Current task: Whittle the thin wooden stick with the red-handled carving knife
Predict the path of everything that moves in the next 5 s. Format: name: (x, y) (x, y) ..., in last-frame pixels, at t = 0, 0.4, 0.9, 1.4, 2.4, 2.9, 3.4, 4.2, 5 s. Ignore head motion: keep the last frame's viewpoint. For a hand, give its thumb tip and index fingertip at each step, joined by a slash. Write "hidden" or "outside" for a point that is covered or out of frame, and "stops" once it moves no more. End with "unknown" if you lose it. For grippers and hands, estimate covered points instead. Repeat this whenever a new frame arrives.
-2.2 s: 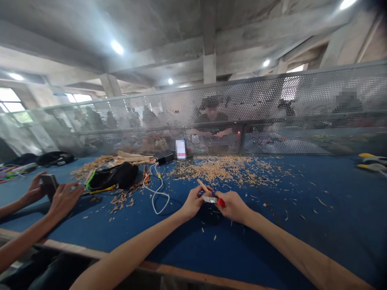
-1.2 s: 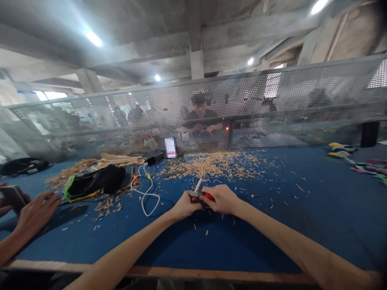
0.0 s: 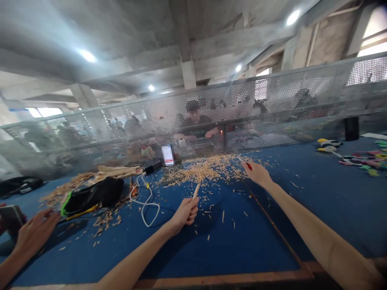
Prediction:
thin wooden stick: (196, 193) (200, 198) (200, 199) (196, 197) (194, 200) (195, 199) (197, 197) (186, 195) (192, 199)
red-handled carving knife: (249, 166) (225, 179) (214, 193) (209, 200) (232, 173) (208, 203) (209, 197) (210, 185) (209, 196)
left hand: (201, 195)/(193, 205) (205, 201)/(199, 206) (202, 197)/(199, 208) (207, 205)/(193, 206) (203, 205)/(192, 212) (200, 203)/(201, 207) (204, 200)/(194, 207) (193, 198)/(184, 206) (199, 202)/(190, 206)
right hand: (240, 163)/(242, 169) (214, 180)/(219, 182) (203, 193)/(212, 198) (202, 200)/(200, 199) (226, 171)/(226, 171) (200, 204)/(200, 202) (203, 198)/(204, 195) (205, 186)/(207, 186) (201, 197)/(202, 195)

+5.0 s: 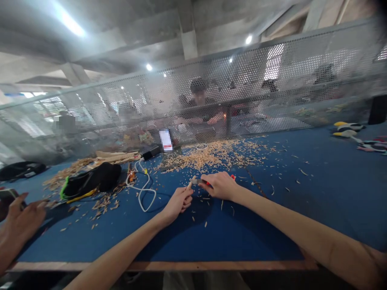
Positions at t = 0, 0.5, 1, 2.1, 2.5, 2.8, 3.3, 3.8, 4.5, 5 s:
thin wooden stick: (189, 187) (194, 194) (196, 195) (192, 193) (191, 190) (190, 190) (188, 188) (186, 186) (188, 186) (184, 185)
red-handled carving knife: (207, 184) (230, 162) (228, 168) (214, 182) (203, 196) (202, 194) (205, 185) (243, 155) (202, 191) (236, 155)
left hand: (196, 190)/(187, 194) (195, 197)/(186, 207) (195, 198)/(191, 206) (195, 196)/(192, 203) (195, 200)/(189, 205) (197, 197)/(186, 204) (198, 191)/(184, 198) (195, 191)/(184, 198) (197, 195)/(186, 199) (192, 189)/(182, 197)
right hand: (199, 185)/(201, 182) (225, 161)/(228, 162) (221, 166)/(225, 166) (204, 180)/(205, 182) (195, 198)/(196, 195) (195, 196)/(198, 195) (199, 186)/(203, 183) (234, 151)/(235, 156) (195, 191)/(199, 190) (224, 154)/(225, 162)

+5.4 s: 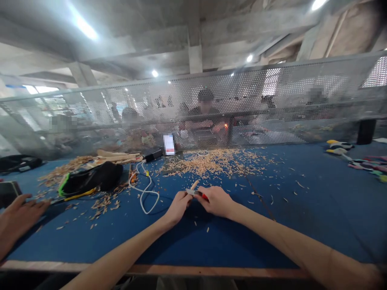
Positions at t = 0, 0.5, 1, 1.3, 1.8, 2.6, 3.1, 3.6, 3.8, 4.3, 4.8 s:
thin wooden stick: (192, 188) (192, 188) (189, 186) (185, 182) (176, 176) (191, 184) (198, 190) (198, 192) (196, 192) stops
red-handled carving knife: (204, 196) (210, 186) (217, 170) (253, 159) (239, 166) (211, 191) (217, 185) (215, 185) (214, 185) (212, 188) (211, 193)
left hand: (194, 195)/(189, 200) (196, 193)/(189, 196) (192, 191)/(185, 195) (190, 183)/(183, 195) (180, 176)/(181, 178) (192, 183)/(190, 182) (196, 195)/(194, 200) (195, 197)/(188, 209) (194, 197)/(187, 208) (194, 192)/(187, 201) (190, 184)/(192, 189)
right hand: (195, 196)/(199, 196) (202, 186)/(206, 184) (215, 167)/(217, 169) (250, 156)/(252, 160) (232, 163)/(236, 166) (210, 189)/(204, 186) (216, 184)/(207, 180) (213, 185)/(208, 181) (208, 187)/(206, 176) (207, 188)/(204, 183) (204, 194)/(200, 189)

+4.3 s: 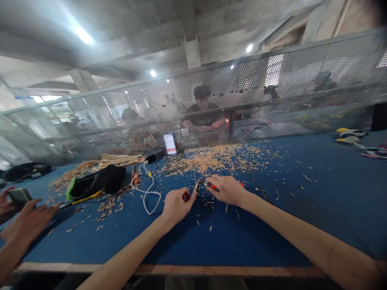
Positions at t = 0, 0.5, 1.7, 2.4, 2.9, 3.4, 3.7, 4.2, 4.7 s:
thin wooden stick: (195, 189) (195, 192) (196, 191) (196, 190) (196, 190) (196, 189) (196, 191) (190, 174) (186, 173)
red-handled carving knife: (213, 187) (213, 192) (211, 189) (209, 196) (211, 194) (211, 193) (214, 187) (220, 167) (222, 168)
left hand: (195, 192)/(189, 201) (191, 183)/(193, 188) (195, 198)/(191, 204) (194, 197)/(192, 201) (194, 197)/(191, 202) (194, 197)/(191, 202) (194, 198)/(191, 205) (184, 183)/(186, 187) (179, 176)/(180, 177)
right hand: (208, 187)/(206, 181) (205, 193)/(201, 188) (206, 189)/(206, 189) (201, 197)/(202, 197) (202, 194)/(201, 195) (203, 191)/(202, 191) (205, 184)/(205, 186) (217, 168)/(213, 165) (218, 167)/(218, 167)

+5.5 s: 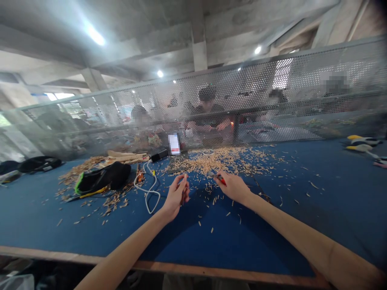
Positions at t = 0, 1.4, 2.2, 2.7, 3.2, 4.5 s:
thin wooden stick: (184, 185) (203, 192) (198, 183) (203, 181) (204, 184) (199, 193)
red-handled carving knife: (222, 180) (219, 190) (216, 181) (212, 188) (224, 176) (215, 198)
left hand: (189, 177)/(188, 179) (205, 192)/(205, 202) (197, 189)/(196, 197) (200, 191)/(199, 200) (202, 191)/(201, 199) (197, 188)/(192, 198)
right hand: (216, 179)/(217, 178) (215, 190)/(211, 189) (213, 183)/(211, 182) (206, 190)/(203, 185) (215, 177)/(217, 173) (211, 200)/(207, 198)

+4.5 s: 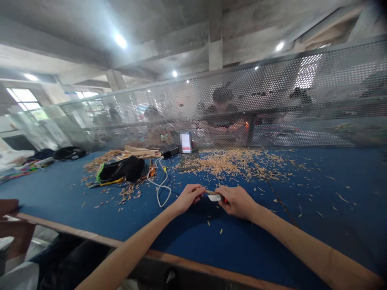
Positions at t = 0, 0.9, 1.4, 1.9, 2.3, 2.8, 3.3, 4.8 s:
red-handled carving knife: (225, 199) (228, 192) (228, 186) (218, 196) (218, 198) (220, 196) (250, 173) (248, 171)
left hand: (209, 187)/(203, 196) (204, 190)/(202, 195) (210, 191)/(204, 198) (214, 197)/(208, 198) (214, 202)/(209, 200) (213, 203)/(210, 201) (212, 200)/(206, 198) (209, 194)/(204, 199)
right hand: (221, 200)/(216, 198) (221, 192)/(219, 189) (220, 185)/(222, 179) (210, 198)/(212, 199) (210, 199)/(213, 199) (212, 198)/(213, 198) (243, 170)/(245, 172) (240, 170)/(241, 173)

